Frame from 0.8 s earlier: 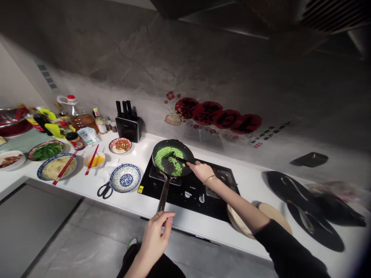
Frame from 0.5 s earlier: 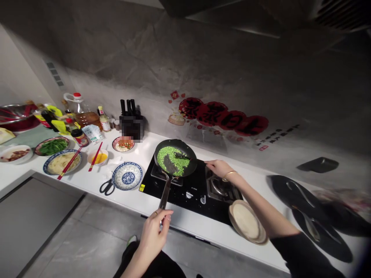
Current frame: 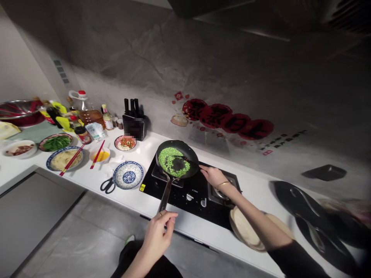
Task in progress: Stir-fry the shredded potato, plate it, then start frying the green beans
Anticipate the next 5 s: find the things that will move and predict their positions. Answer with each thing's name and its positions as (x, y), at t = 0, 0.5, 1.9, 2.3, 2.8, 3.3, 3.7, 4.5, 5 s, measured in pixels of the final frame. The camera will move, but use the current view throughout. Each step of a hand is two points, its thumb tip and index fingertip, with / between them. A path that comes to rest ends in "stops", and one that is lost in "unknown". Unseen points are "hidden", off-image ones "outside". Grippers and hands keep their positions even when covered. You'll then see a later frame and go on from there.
black spatula: (190, 163) (191, 165) (185, 160) (185, 166) (187, 164) (202, 167) (186, 158) (193, 171) (189, 160)
left hand: (171, 218)/(178, 216) (168, 217)/(175, 215) (166, 212)/(173, 209) (167, 214)/(174, 211) (169, 216)/(176, 214) (168, 215)/(175, 212) (168, 215)/(174, 213) (169, 215)/(176, 213) (165, 216)/(173, 212)
right hand: (202, 170)/(198, 166) (210, 172)/(205, 169) (194, 167)/(192, 163) (204, 172)/(199, 169) (203, 172)/(198, 168) (223, 170)/(217, 170) (196, 165)/(194, 161) (212, 179)/(205, 176) (202, 167)/(198, 165)

